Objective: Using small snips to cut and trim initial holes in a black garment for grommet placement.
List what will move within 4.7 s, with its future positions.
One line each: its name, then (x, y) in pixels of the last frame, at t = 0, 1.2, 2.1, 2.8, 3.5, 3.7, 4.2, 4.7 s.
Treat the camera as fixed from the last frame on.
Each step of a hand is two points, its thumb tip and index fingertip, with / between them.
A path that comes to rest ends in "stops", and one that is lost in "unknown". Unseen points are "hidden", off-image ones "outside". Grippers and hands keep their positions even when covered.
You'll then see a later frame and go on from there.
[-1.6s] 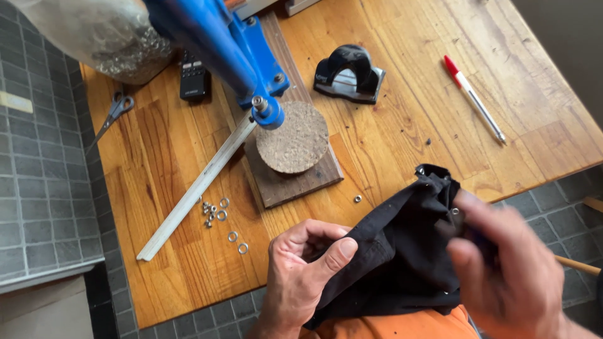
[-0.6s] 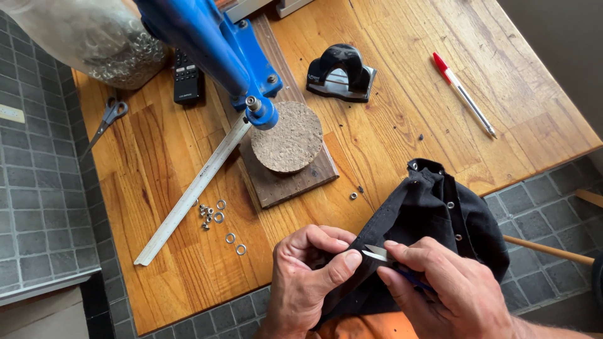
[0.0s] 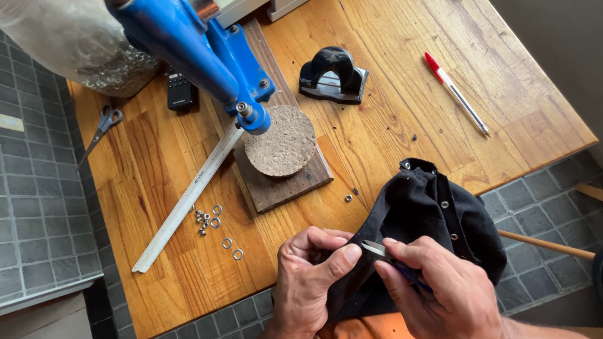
left hand: (355, 251)/(341, 248) (356, 254)/(342, 248) (354, 252)/(337, 242) (345, 245)/(329, 238) (352, 251)/(335, 242) (354, 250)/(337, 243) (350, 249)/(335, 235) (352, 251)/(339, 237)

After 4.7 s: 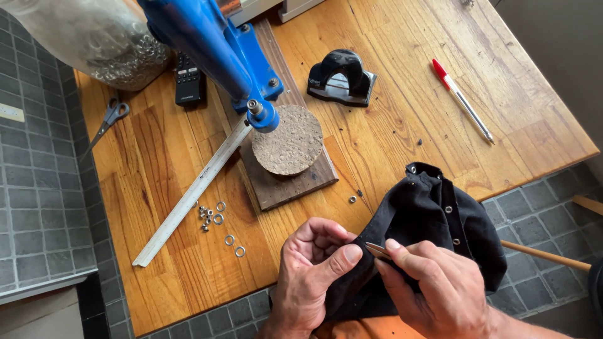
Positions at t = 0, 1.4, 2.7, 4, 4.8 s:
black garment: (421, 229) (420, 226) (421, 215) (395, 238) (418, 221)
small blue-handled snips: (398, 263) (397, 261) (404, 248) (430, 187) (381, 259)
left hand: (357, 251)/(344, 237) (357, 243)/(348, 231) (360, 242)/(351, 228) (326, 251)/(329, 242) (341, 252)/(349, 249)
right hand: (380, 264)/(395, 247) (380, 267)/(392, 248) (388, 254)/(398, 241) (416, 191)/(429, 175) (365, 271)/(375, 248)

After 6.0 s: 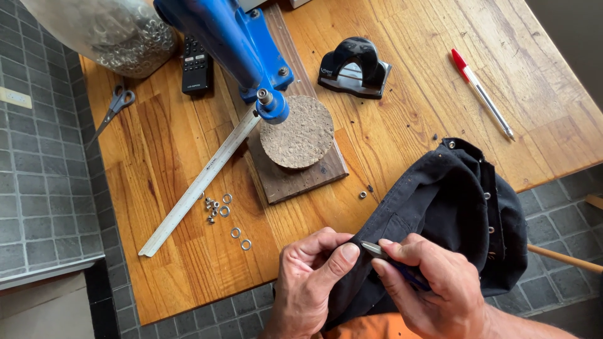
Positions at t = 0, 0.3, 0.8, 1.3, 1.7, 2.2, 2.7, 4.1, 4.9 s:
left hand: (353, 248)/(358, 244) (353, 247)/(357, 242) (355, 245)/(359, 239) (354, 243)/(361, 237) (361, 246)/(369, 238) (362, 245)/(370, 236) (368, 245)/(371, 244) (367, 245)/(371, 237) (368, 245)/(372, 237)
right hand: (378, 268)/(389, 254) (378, 268)/(392, 256) (380, 266)/(393, 250) (380, 265)/(393, 246) (382, 265)/(394, 242) (382, 263)/(396, 242) (383, 259)/(394, 238) stops

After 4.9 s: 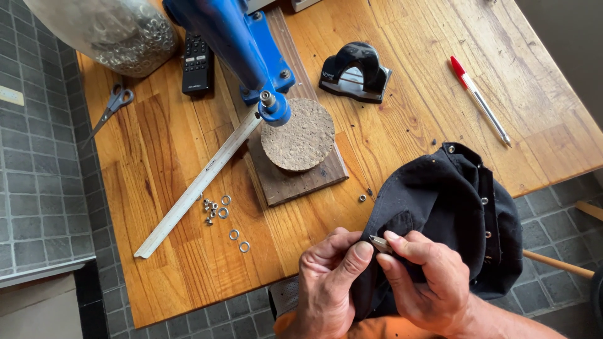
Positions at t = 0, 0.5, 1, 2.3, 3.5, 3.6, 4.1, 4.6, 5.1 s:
black garment: (439, 222) (440, 222) (403, 249) (431, 233) stops
small blue-handled snips: (398, 255) (398, 250) (411, 207) (391, 286) stops
left hand: (368, 248)/(371, 240) (367, 244)/(372, 235) (340, 255)/(358, 238) (340, 271)/(344, 267) (345, 269)/(348, 261) (347, 269)/(350, 261) (348, 269)/(351, 261) (351, 270)/(355, 260) (351, 268)/(356, 260)
right hand: (384, 259)/(396, 243) (383, 254)/(397, 238) (403, 213)/(414, 199) (378, 298)/(388, 269) (373, 292)/(384, 275) (375, 291)/(384, 278) (377, 291)/(389, 272) (378, 288)/(387, 271) (378, 291)/(387, 263)

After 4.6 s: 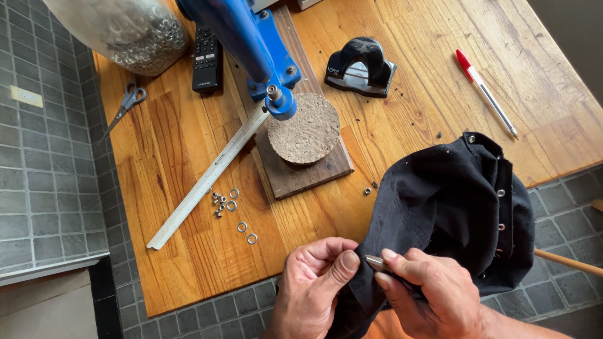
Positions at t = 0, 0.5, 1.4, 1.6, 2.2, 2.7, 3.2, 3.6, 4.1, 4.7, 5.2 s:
black garment: (438, 226) (437, 224) (440, 222) (440, 221) (441, 220) (406, 247) (399, 245) (405, 247) (426, 241) (449, 224) (450, 224)
small blue-handled snips: (396, 272) (396, 271) (398, 265) (406, 258) (398, 263) (410, 183) (414, 179) (425, 179) (457, 175) (398, 282) (395, 281)
left hand: (354, 259)/(359, 251) (355, 257)/(360, 250) (361, 254)/(365, 248) (359, 251)/(363, 249) (360, 254)/(365, 249) (330, 249)/(341, 240) (294, 278)/(306, 277) (309, 303)/(292, 308) (339, 273)/(343, 274) (353, 279)/(354, 275) (354, 277)/(354, 276)
right hand: (381, 276)/(390, 260) (382, 280)/(390, 252) (385, 272)/(391, 253) (394, 266)/(399, 246) (385, 268)/(388, 250) (399, 188)/(409, 169) (405, 182)/(418, 166) (413, 183)/(428, 165) (448, 176)/(462, 158) (384, 295)/(394, 264) (386, 296)/(388, 262)

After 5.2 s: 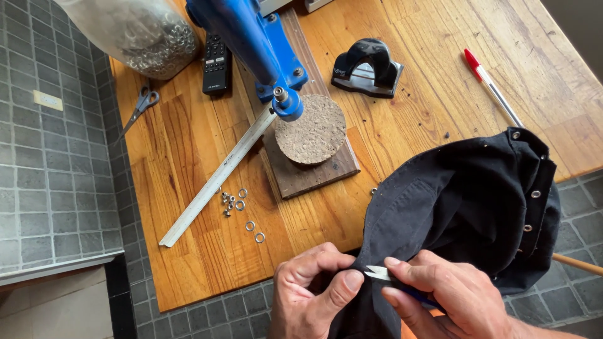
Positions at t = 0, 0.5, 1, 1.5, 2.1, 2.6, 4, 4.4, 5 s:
left hand: (358, 275)/(358, 274) (360, 273)/(360, 271) (362, 270)/(359, 266) (361, 270)/(358, 265) (362, 268)/(361, 263) (363, 269)/(362, 264) (367, 269)/(370, 265) (369, 271)/(370, 270) (367, 269)/(370, 265)
right hand: (389, 295)/(391, 262) (388, 294)/(393, 265) (387, 293)/(392, 265) (393, 299)/(389, 264) (389, 290)/(384, 261) (388, 284)/(384, 267) (389, 284)/(387, 256) (391, 280)/(387, 255) (387, 286)/(386, 254)

